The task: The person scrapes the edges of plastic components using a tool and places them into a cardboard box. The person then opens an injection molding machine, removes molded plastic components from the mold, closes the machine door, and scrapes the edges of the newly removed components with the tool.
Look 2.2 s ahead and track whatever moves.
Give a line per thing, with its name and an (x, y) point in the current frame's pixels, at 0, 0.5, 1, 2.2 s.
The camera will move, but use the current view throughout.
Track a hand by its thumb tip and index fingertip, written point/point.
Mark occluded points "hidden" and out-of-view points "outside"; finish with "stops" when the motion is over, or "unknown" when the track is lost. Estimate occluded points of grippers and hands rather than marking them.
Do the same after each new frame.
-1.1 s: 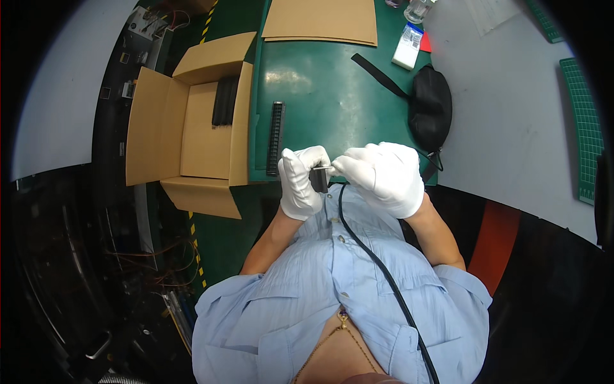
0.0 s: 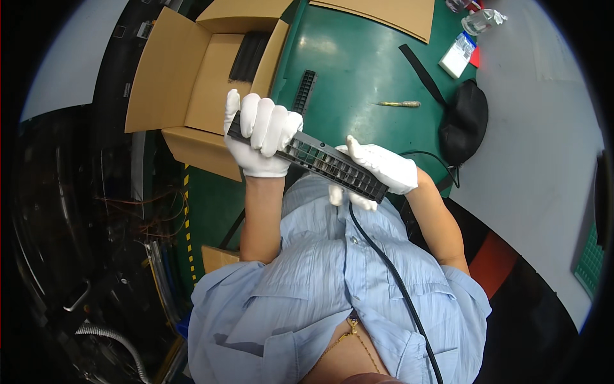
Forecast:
long black plastic grille: (309, 156) (354, 154) (358, 162) (350, 166)
left hand: (237, 91)/(243, 134) (285, 69)/(320, 77) (283, 71)/(330, 83) (287, 72)/(325, 85)
right hand: (351, 134)/(321, 167) (403, 135)/(352, 178) (406, 153)/(357, 183) (402, 147)/(343, 180)

